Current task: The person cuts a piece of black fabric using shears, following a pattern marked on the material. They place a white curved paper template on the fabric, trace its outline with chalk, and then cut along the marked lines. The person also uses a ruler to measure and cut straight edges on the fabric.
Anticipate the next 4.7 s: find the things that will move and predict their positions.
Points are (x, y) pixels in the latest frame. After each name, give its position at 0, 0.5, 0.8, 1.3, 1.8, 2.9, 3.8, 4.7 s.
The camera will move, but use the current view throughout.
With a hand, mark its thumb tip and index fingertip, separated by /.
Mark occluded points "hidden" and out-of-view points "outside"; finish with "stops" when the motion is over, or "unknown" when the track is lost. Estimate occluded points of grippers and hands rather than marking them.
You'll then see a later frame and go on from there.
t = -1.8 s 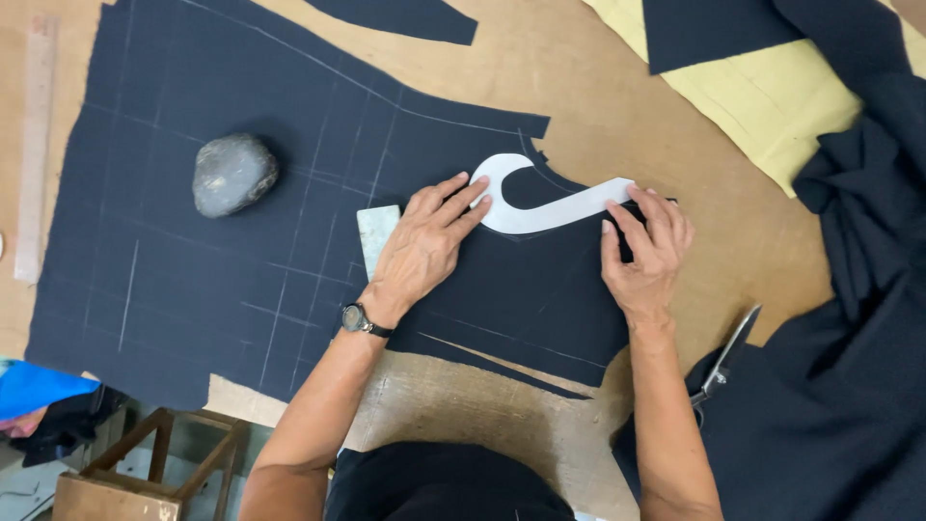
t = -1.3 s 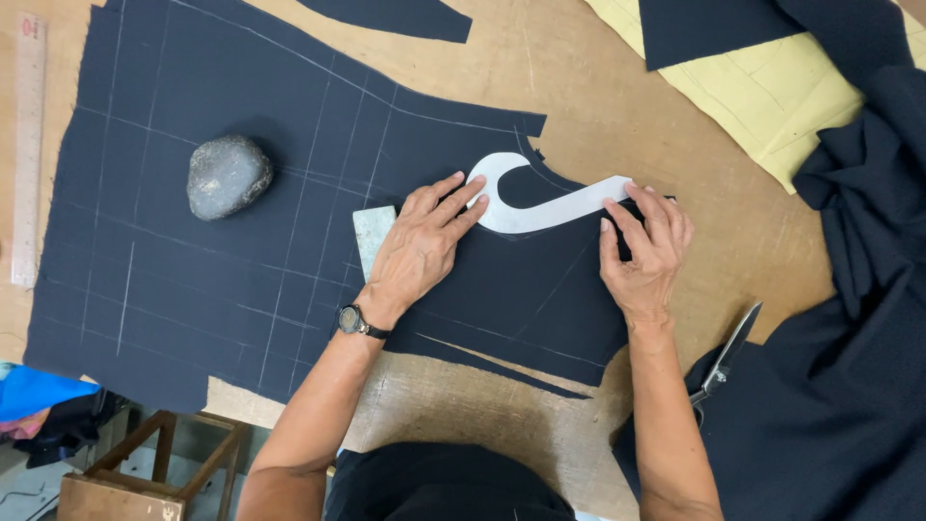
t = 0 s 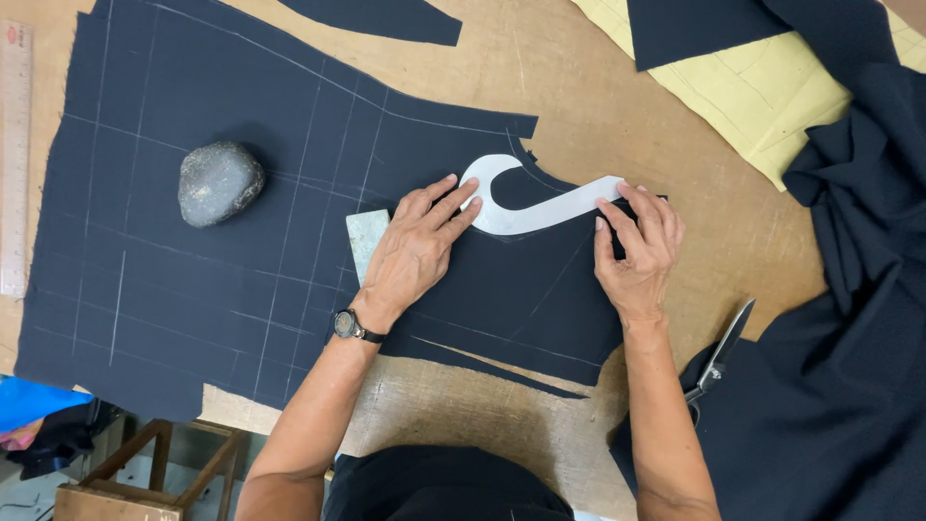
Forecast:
left hand: (448, 221)/(481, 203) (450, 223)/(480, 205) (452, 226)/(479, 205) (452, 222)/(479, 203) (464, 226)/(479, 208) (485, 223)/(509, 219) (477, 221)/(498, 217) (472, 221)/(497, 218)

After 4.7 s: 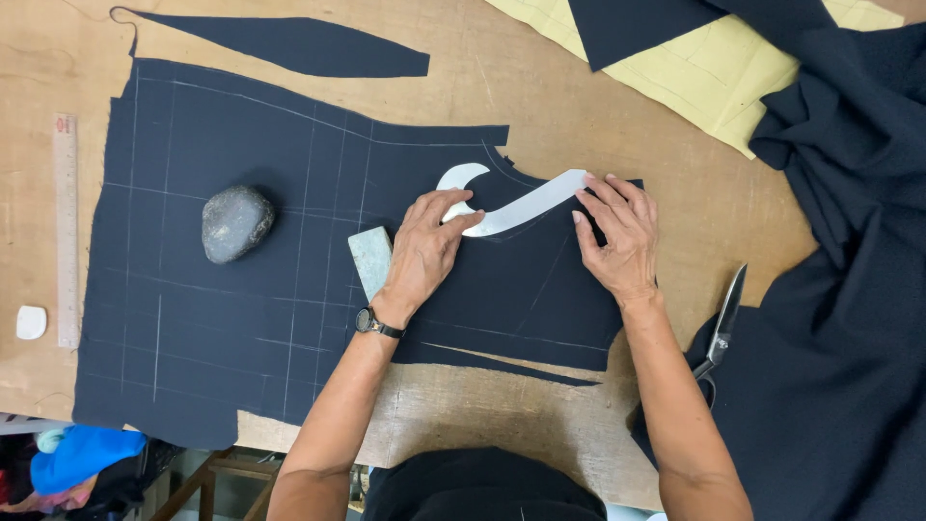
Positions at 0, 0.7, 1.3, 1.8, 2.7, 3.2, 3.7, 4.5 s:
white curved paper template: (503, 219) (492, 188) (501, 220) (505, 220) (505, 219) stops
left hand: (460, 223)/(482, 217) (447, 192)/(465, 180) (459, 219)/(473, 211) (467, 218)/(479, 208) (458, 214)/(478, 204) stops
right hand: (576, 210)/(577, 196) (590, 203)/(593, 184) (570, 211)/(576, 184) (573, 208)/(579, 182) (574, 207)/(582, 179) (572, 204)/(582, 173) stops

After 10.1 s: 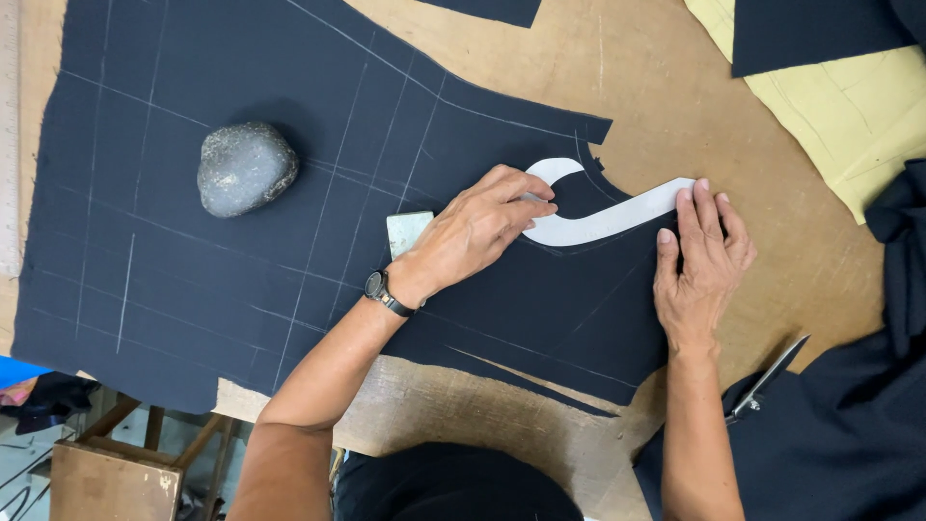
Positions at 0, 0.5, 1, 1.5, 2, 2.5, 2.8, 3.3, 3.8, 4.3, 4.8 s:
white curved paper template: (586, 229) (583, 231) (570, 229) (565, 229) (562, 229) (566, 228) (571, 227) (573, 227) stops

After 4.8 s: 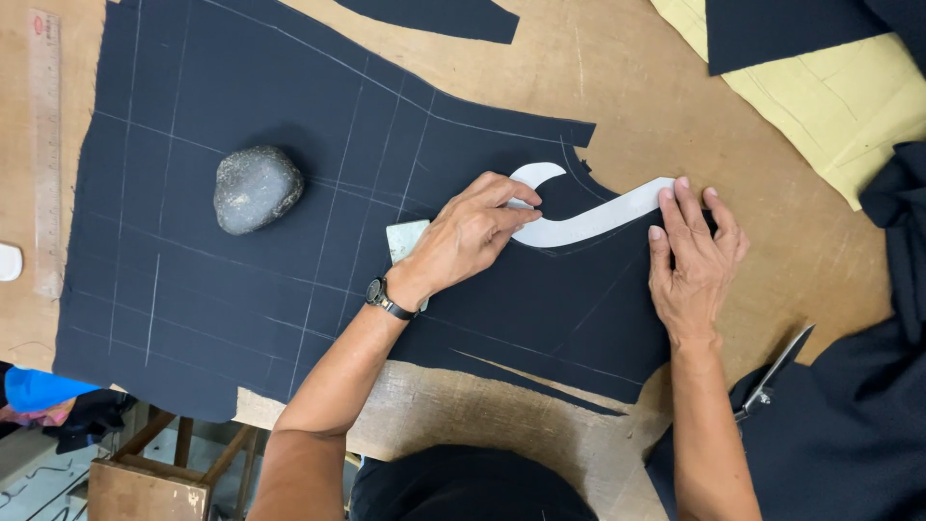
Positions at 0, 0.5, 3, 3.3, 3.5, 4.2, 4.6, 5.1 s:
white curved paper template: (579, 227) (559, 223) (590, 198) (580, 208) stops
white tailor's chalk: (7, 262) (7, 262) (7, 262) (7, 262) (7, 262) (8, 256) (195, 353) (454, 360)
left hand: (520, 223)/(535, 221) (521, 225)/(549, 237) (506, 206)/(540, 190) outside (22, 254)/(14, 239) (42, 225)/outside (205, 324)/(221, 332) (426, 333)/(441, 333)

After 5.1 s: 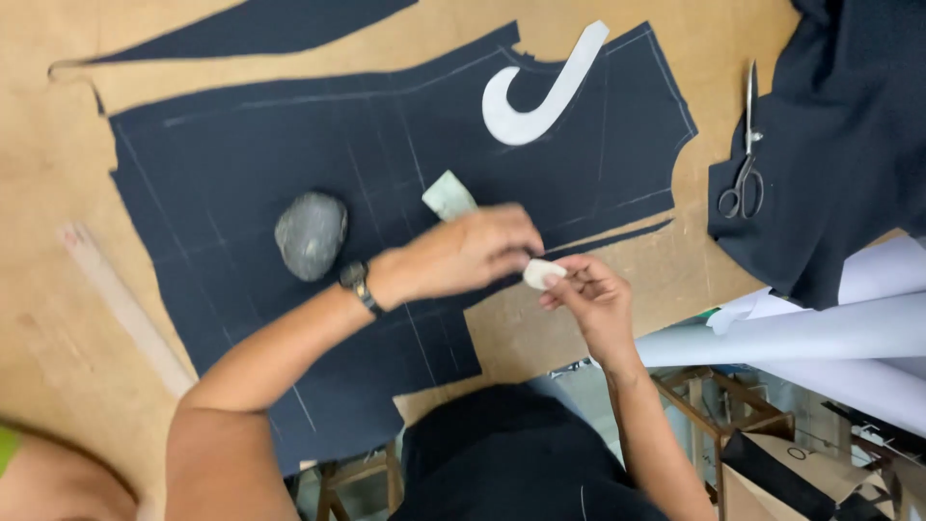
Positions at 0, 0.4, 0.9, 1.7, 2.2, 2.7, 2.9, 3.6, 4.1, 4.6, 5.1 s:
white curved paper template: (547, 113) (557, 101) (561, 98) (562, 101) (572, 95) (577, 77) (582, 67) (585, 65) (578, 77) (579, 71) (573, 78)
white tailor's chalk: (544, 274) (558, 197) (564, 159) (541, 139) (545, 133) (577, 101) (590, 83) (604, 59) (554, 130) (594, 106) (599, 70)
left hand: (525, 255)/(535, 247) (518, 139)/(569, 79) (522, 137)/(565, 89) (522, 138)/(564, 87) (526, 135)/(565, 87) (543, 103)/(571, 81) (551, 96)/(571, 79) (537, 102)/(573, 79) (531, 105)/(572, 83) (553, 94)/(568, 85) (523, 109)/(567, 86)
right hand: (551, 279)/(554, 264) (561, 206)/(563, 193) (565, 166)/(567, 169) (542, 146)/(546, 151) (547, 138)/(552, 145) (580, 104)/(583, 107) (590, 89)/(592, 91) (607, 64)/(608, 66) (553, 136)/(559, 141) (599, 114)/(600, 111) (602, 79)/(601, 76)

